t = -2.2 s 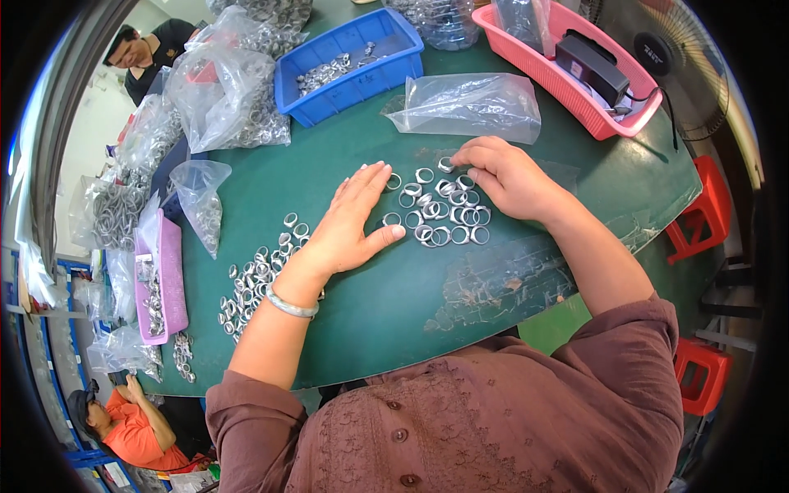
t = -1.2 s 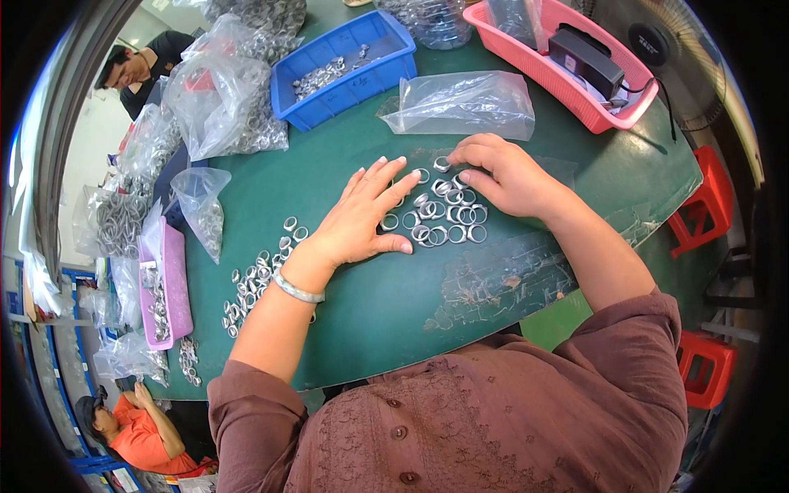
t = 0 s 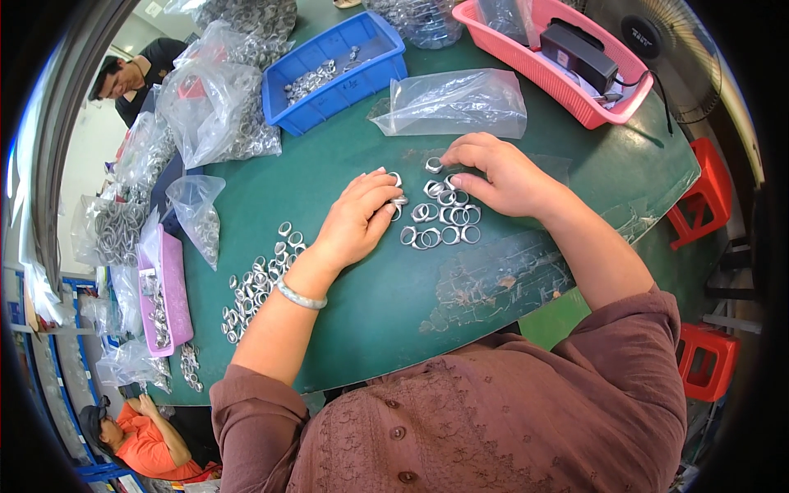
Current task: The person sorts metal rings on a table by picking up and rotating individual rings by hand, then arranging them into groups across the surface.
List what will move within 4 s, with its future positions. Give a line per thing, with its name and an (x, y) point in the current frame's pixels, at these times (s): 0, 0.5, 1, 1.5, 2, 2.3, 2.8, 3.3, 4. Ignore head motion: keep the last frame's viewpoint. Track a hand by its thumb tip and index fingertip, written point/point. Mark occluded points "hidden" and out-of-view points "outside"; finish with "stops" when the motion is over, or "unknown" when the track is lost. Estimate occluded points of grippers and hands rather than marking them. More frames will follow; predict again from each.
left hand: (393, 209)/(402, 190) (417, 243)/(409, 186) (427, 241)/(415, 198) (447, 241)/(419, 201) (437, 238)/(418, 201) (449, 235)/(417, 198) (447, 234)/(418, 199) (447, 235)/(418, 201) (457, 230)/(433, 185)
right hand: (456, 181)/(446, 163) (457, 181)/(447, 165) (456, 183)/(446, 165) (456, 182)/(446, 164) (468, 214)/(453, 218) (483, 199)/(467, 207) (486, 196)/(459, 197) (471, 196)/(443, 183) (458, 204)/(444, 183)

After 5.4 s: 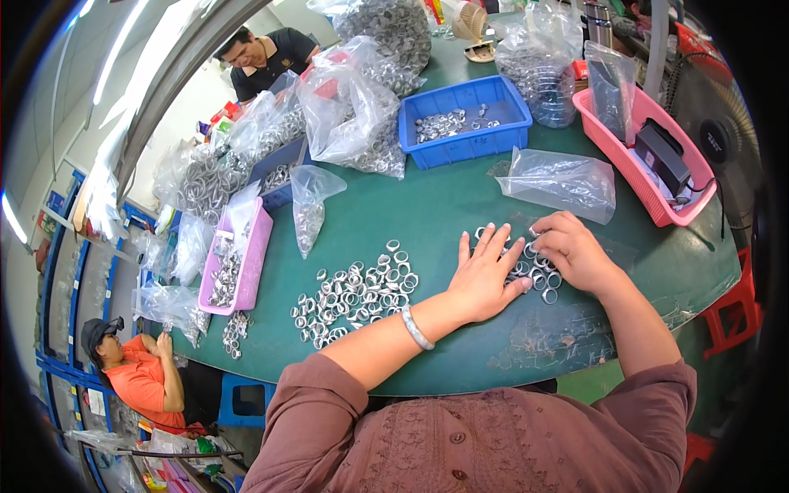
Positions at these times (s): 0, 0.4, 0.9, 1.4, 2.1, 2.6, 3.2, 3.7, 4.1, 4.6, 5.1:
silver metal ring: (550, 296) (550, 296) (550, 296) (550, 296) (550, 296) (550, 296) (550, 296) (550, 296) (550, 296) (546, 288) (551, 277)
silver metal ring: (554, 280) (554, 280) (554, 280) (554, 280) (554, 280) (554, 280) (554, 280) (553, 279) (567, 279) (563, 288) (576, 300)
left hand: (526, 283)/(518, 239) (509, 262)/(510, 231) (518, 241)/(521, 235) (516, 235)/(511, 224) (489, 237)/(498, 219) (496, 272)/(498, 252) (481, 269)/(486, 248) (448, 281)/(449, 262) stops
right hand: (542, 258)/(539, 251) (568, 249)/(563, 243) (561, 254)/(542, 240) (559, 255)/(542, 244) (563, 246)/(544, 234) (558, 258)/(543, 256) (564, 246)/(553, 237) (563, 269)/(554, 257) (573, 278)/(570, 267) (550, 288)/(550, 274) (543, 282)/(544, 270)

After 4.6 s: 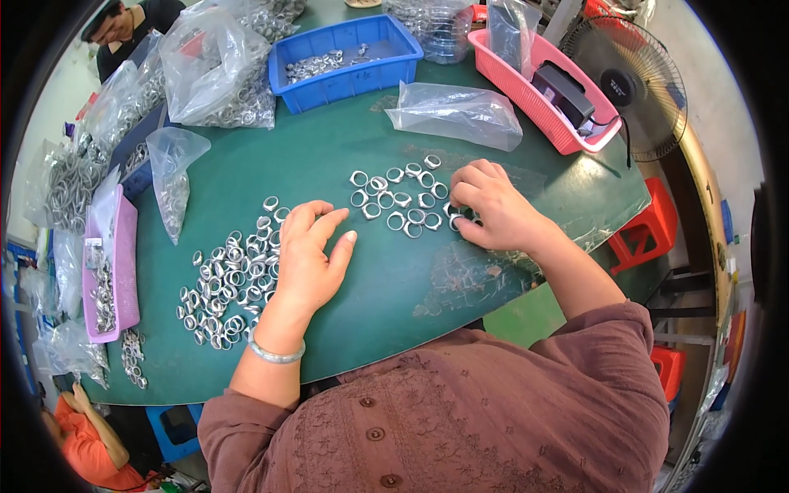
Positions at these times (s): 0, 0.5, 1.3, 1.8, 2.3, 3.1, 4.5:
silver metal ring: (456, 222) (459, 210) (478, 223) (478, 223) (478, 223) hidden hidden
silver metal ring: (476, 219) (490, 231) (490, 231) (490, 231) (490, 231) hidden hidden
right hand: (460, 222)/(457, 207) (452, 217)/(451, 204) (437, 185)/(434, 170) (426, 185)/(413, 175) (433, 202)/(422, 194) (397, 236)/(382, 219) (301, 199)/(291, 195)

